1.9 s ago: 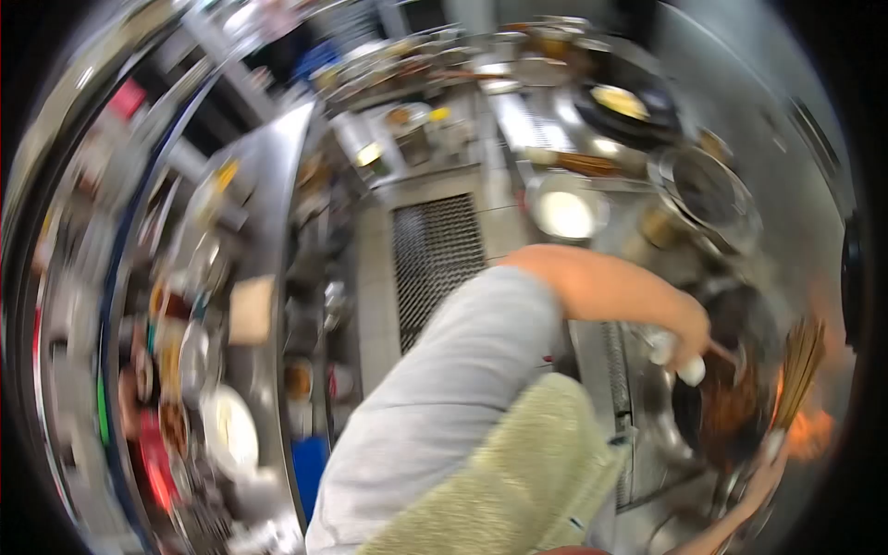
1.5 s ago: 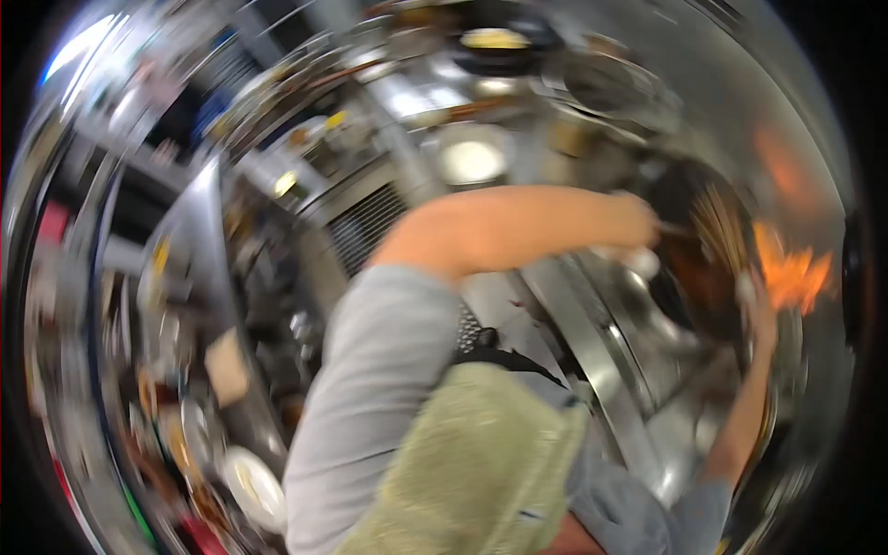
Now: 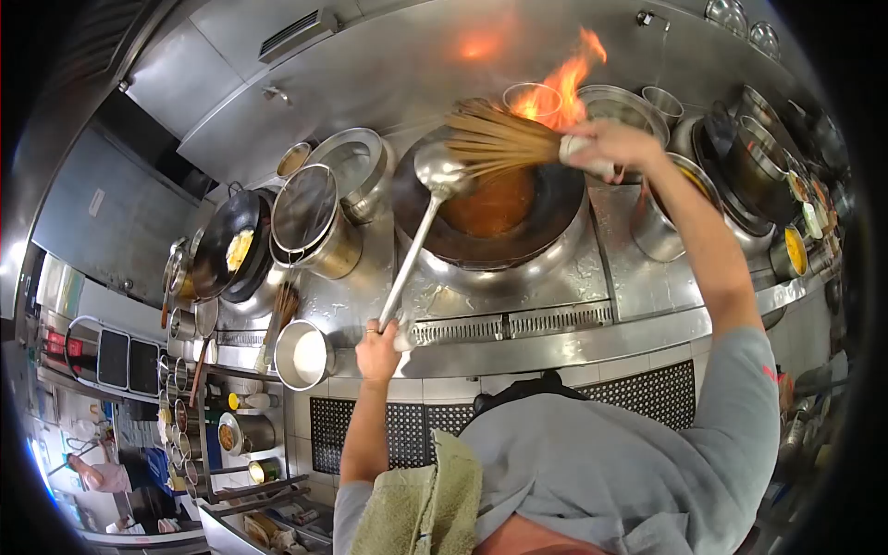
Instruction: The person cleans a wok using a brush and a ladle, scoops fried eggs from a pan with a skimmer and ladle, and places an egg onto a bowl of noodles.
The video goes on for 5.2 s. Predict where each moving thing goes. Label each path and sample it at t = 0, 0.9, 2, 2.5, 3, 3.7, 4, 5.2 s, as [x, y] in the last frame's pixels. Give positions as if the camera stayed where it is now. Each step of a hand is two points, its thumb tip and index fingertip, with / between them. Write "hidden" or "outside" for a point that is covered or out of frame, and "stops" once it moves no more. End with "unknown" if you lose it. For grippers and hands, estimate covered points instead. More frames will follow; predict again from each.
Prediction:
bamboo wok brush with white handle: [527, 143] [579, 107] [490, 197] [535, 212] [519, 154] [504, 200] [485, 157] [472, 226]
long steel ladle with dark wooden grip: [419, 239] [407, 238] [457, 246] [413, 245] [415, 358] [407, 359] stops
white cloth: [402, 344] [392, 332] [420, 276] [413, 348] [427, 431] [540, 270] [530, 268] [505, 266]
left hand: [393, 343]/[395, 324] [385, 333]/[390, 313] [412, 268]/[440, 267] [415, 366]/[403, 344] [423, 448]/[415, 430] [530, 295]/[523, 267] [527, 286]/[517, 265] [512, 278]/[499, 264]
right hand: [577, 157]/[562, 128] [610, 153]/[594, 127] [526, 215]/[513, 187] [574, 209]/[560, 189] [547, 177]/[540, 156] [545, 207]/[535, 183] [507, 186]/[502, 159] [501, 227]/[486, 205]

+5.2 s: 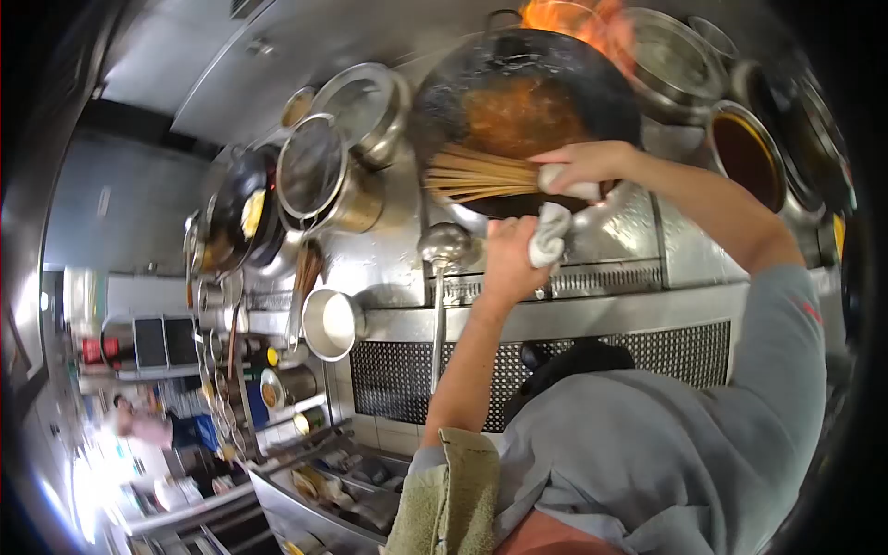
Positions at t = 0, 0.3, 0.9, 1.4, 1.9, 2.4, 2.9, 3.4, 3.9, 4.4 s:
bamboo wok brush with white handle: [506, 176] [479, 146] [473, 141] [469, 135] [491, 180] [534, 168] [585, 173] [554, 127] [570, 115] [541, 69]
large black wok: [524, 122] [520, 125] [516, 126] [524, 126] [505, 126] [492, 149] [485, 154] [491, 126] [482, 129] [482, 130]
white cloth: [549, 233] [547, 234] [551, 236] [550, 237] [556, 240] [566, 241] [480, 288] [510, 229] stops
left hand: [557, 248]/[542, 231] [553, 251]/[538, 231] [555, 257]/[539, 237] [562, 252]/[546, 233] [560, 261]/[547, 235] [572, 260]/[554, 239] [496, 277]/[479, 263] [506, 205]/[516, 210] [514, 212]/[516, 211] [511, 210]/[516, 211]
right hand: [543, 180]/[523, 148] [522, 160]/[505, 133] [532, 163]/[499, 135] [538, 171]/[505, 134] [566, 186]/[515, 155] [585, 163]/[542, 154] [652, 162]/[602, 137] [600, 134]/[570, 110] [598, 126]/[571, 99] [581, 112]/[564, 85]

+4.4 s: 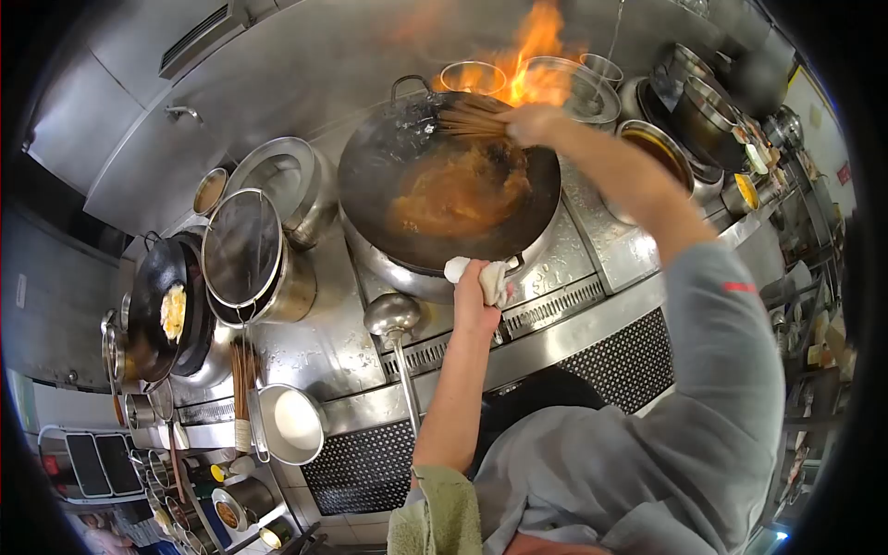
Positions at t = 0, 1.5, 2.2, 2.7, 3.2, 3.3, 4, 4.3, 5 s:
bamboo wok brush with white handle: [481, 121] [403, 183] [422, 186] [540, 234] [615, 277] [617, 277] [537, 128] [593, 277] [593, 278]
large black wok: [450, 183] [468, 174] [460, 178] [432, 185] [419, 180] [417, 178] [420, 178] [431, 172] [448, 181]
white cloth: [483, 279] [483, 279] [474, 280] [428, 295] [438, 301] [439, 301] [457, 315] [457, 308] [521, 428]
left hand: [483, 261]/[486, 261] [480, 262]/[485, 260] [470, 265]/[476, 264] [430, 280]/[428, 280] [442, 291]/[433, 283] [445, 293]/[430, 283] [472, 314]/[438, 304] [473, 305]/[433, 299] [524, 430]/[520, 396]
right hand: [524, 156]/[501, 134] [454, 212]/[430, 174] [473, 220]/[448, 186] [573, 296]/[573, 244] [626, 327]/[623, 302] [629, 327]/[626, 299] [586, 217]/[581, 153] [643, 310]/[619, 270] [447, 445]/[437, 449]

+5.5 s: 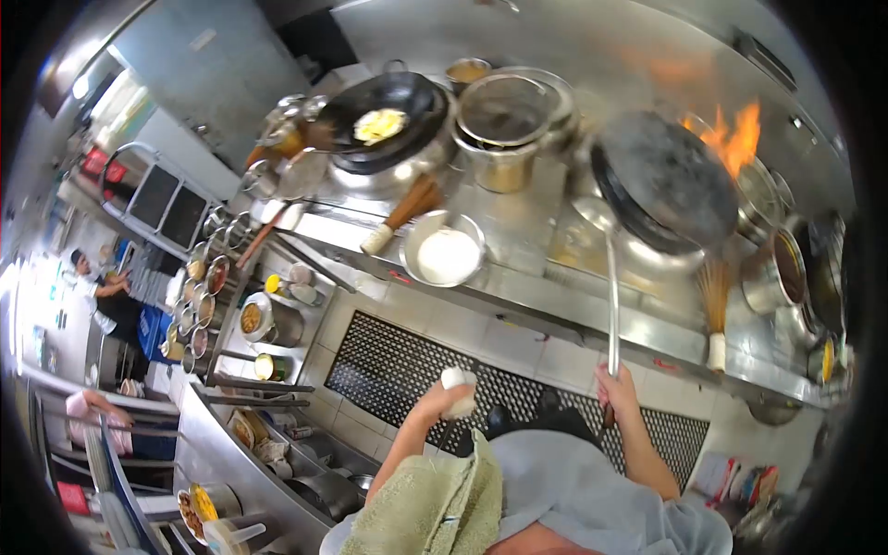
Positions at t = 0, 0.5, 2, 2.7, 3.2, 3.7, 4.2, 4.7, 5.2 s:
long steel ladle with dark wooden grip: [612, 298] [585, 297] [571, 282] stops
white cloth: [458, 390] [408, 383] [340, 283] [384, 308] [392, 310] [378, 300] [319, 291] [307, 285] [298, 282]
long steel ladle with light wooden grip: [273, 132] [273, 132] [284, 121] [376, 133] [370, 144] [398, 149] [401, 141] [366, 125] [364, 137]
left hand: [473, 385]/[472, 382] [417, 379]/[417, 379] [336, 287]/[350, 276] [374, 308]/[387, 302] [382, 312]/[394, 303] [368, 305]/[379, 293] [322, 292]/[324, 286] [305, 289]/[311, 275] [296, 284]/[303, 275]
right hand: [599, 367]/[600, 370] [575, 343]/[587, 339] [255, 152]/[267, 145] [340, 150]/[353, 138] [342, 171]/[351, 145] [362, 179]/[374, 148] [372, 168]/[380, 144] [334, 152]/[343, 136] [320, 169]/[331, 152]

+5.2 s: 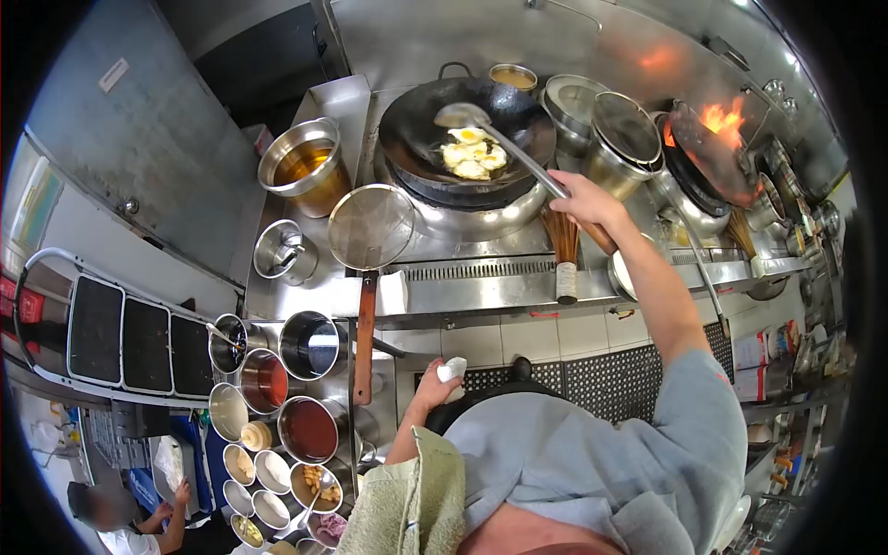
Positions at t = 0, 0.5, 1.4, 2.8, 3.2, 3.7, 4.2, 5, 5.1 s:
long steel ladle with dark wooden grip: [698, 264] [698, 264] [698, 264] [770, 194] [754, 164] [781, 179] [766, 169] [786, 189] [787, 193]
white cloth: [452, 375] [472, 368] [443, 404] [732, 296] [764, 251] [751, 215] [764, 223] [721, 285] [724, 282]
long steel ladle with light wooden grip: [520, 158] [520, 137] [302, 153] [327, 155] stops
left hand: [462, 378]/[446, 363] [481, 373]/[465, 358] [451, 408]/[435, 394] [733, 306]/[732, 292] [767, 260]/[764, 245] [752, 222]/[749, 211] [763, 230]/[761, 209] [727, 281]/[711, 271] [729, 275]/[713, 265]
right hand: [554, 207]/[543, 182] [535, 187]/[535, 164] [293, 205]/[294, 202] [773, 249]/[767, 245] [753, 173]/[754, 174] [793, 188]/[787, 186] [773, 189]/[770, 187] [801, 197]/[793, 196] [801, 203]/[794, 203]

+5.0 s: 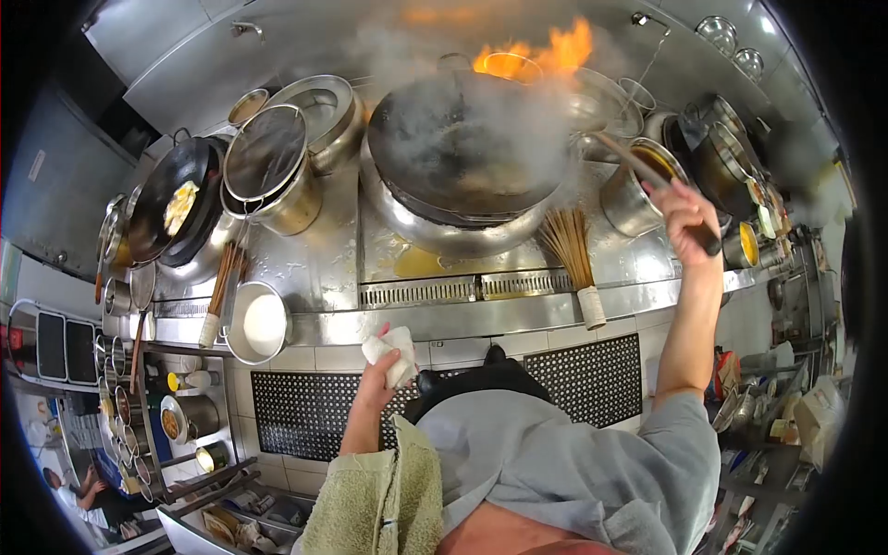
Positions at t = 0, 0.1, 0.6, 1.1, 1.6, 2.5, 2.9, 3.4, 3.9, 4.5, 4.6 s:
bamboo wok brush with white handle: [576, 264] [576, 264] [576, 264] [576, 264] [576, 264] [629, 179] [581, 106] [551, 89] [575, 115] [552, 118] [577, 92]
long steel ladle with dark wooden grip: [631, 164] [627, 173] [628, 124] [643, 154] [537, 185] [408, 196] [405, 187] [379, 187] [375, 184] [396, 189] [399, 191]
white cloth: [391, 355] [393, 353] [440, 373] [450, 335] [499, 250] [371, 291] [383, 283] [365, 281] [371, 284] [387, 283] [387, 292]
left hand: [395, 354]/[389, 328] [391, 346]/[388, 321] [444, 370]/[428, 346] [444, 333]/[464, 317] [489, 230]/[521, 230] [369, 297]/[366, 277] [388, 289]/[378, 273] [356, 291]/[354, 266] [366, 293]/[358, 272] [389, 292]/[378, 275] [390, 297]/[379, 281]
right hand: [679, 181]/[650, 180] [673, 198]/[651, 196] [629, 120]/[622, 115] [680, 163]/[653, 161] [534, 242]/[544, 220] [648, 250]/[643, 209] [619, 147]/[607, 102] [621, 143]/[597, 96] [623, 149]/[605, 110] [611, 140]/[589, 105] [620, 126]/[602, 89]

